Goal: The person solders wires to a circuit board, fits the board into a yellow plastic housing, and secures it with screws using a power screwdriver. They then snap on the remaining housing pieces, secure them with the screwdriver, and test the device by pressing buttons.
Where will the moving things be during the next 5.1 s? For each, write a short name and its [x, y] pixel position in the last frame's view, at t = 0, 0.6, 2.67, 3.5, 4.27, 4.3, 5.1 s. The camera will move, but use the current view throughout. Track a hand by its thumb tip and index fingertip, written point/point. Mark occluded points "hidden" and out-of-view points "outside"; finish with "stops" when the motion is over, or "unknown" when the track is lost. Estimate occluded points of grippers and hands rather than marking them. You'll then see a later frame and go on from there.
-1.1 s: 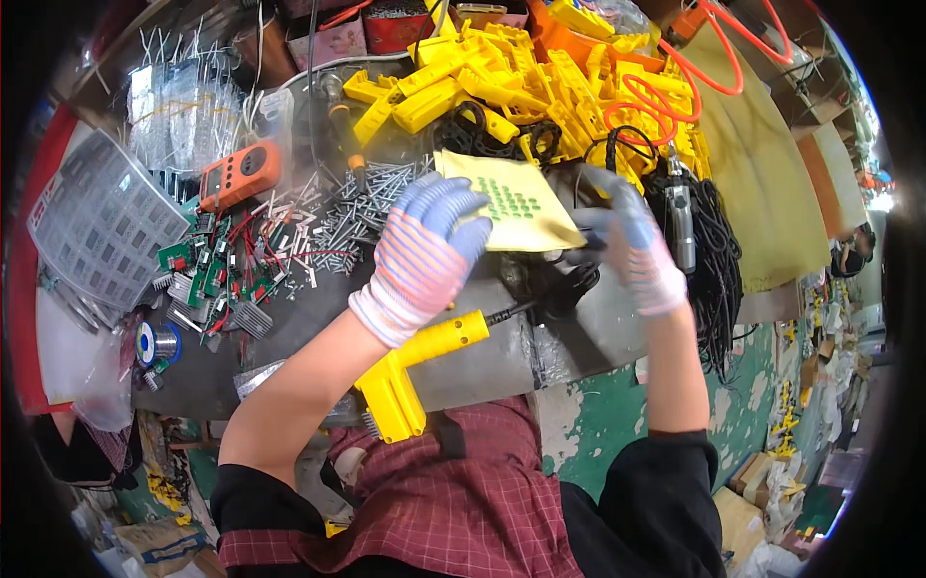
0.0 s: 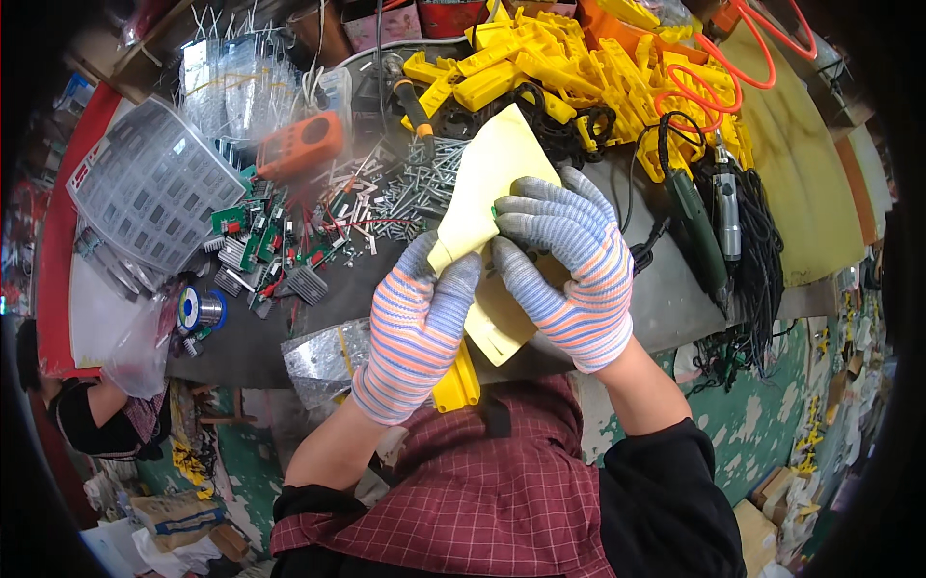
yellow sheet of green dot stickers: [495, 195] [515, 198] [506, 204] stops
yellow gun-shaped tool with black cord: [454, 379] [454, 379] [254, 500] [269, 418] stops
bubble-wrapped bundle of parts: [330, 361] [330, 361] [330, 361] [330, 361] [330, 361] [330, 361] [221, 21]
left hand: [476, 268]/[476, 228] [463, 212]/[431, 168] [152, 520]/[164, 524] [323, 438]/[326, 425] [279, 340]/[276, 328] [283, 336]/[281, 324] [295, 331]/[296, 316]
right hand: [501, 255]/[506, 226] [557, 326]/[565, 310] [555, 286]/[557, 260] [577, 289]/[571, 274] [266, 119]/[262, 99] [253, 90]/[253, 72] outside

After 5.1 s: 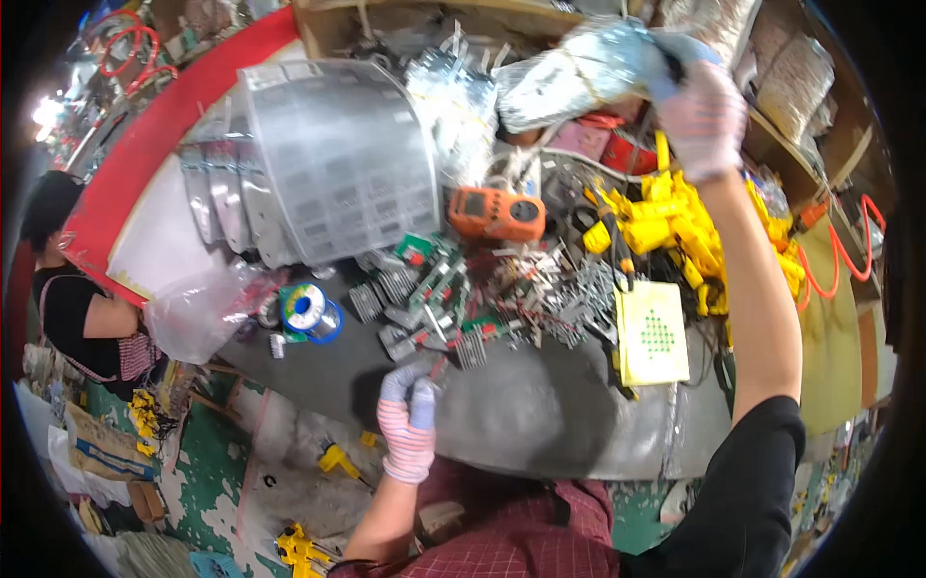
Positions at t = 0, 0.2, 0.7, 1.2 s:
bubble-wrapped bundle of parts: [579, 75] [624, 301] [558, 421] [533, 436]
left hand: [419, 382]/[423, 367] [444, 439]/[446, 427] [638, 448]/[648, 403] [577, 462]/[586, 402]
right hand: [646, 52]/[656, 42] [715, 290]/[717, 287] [640, 427]/[651, 396] [660, 394]/[660, 384]

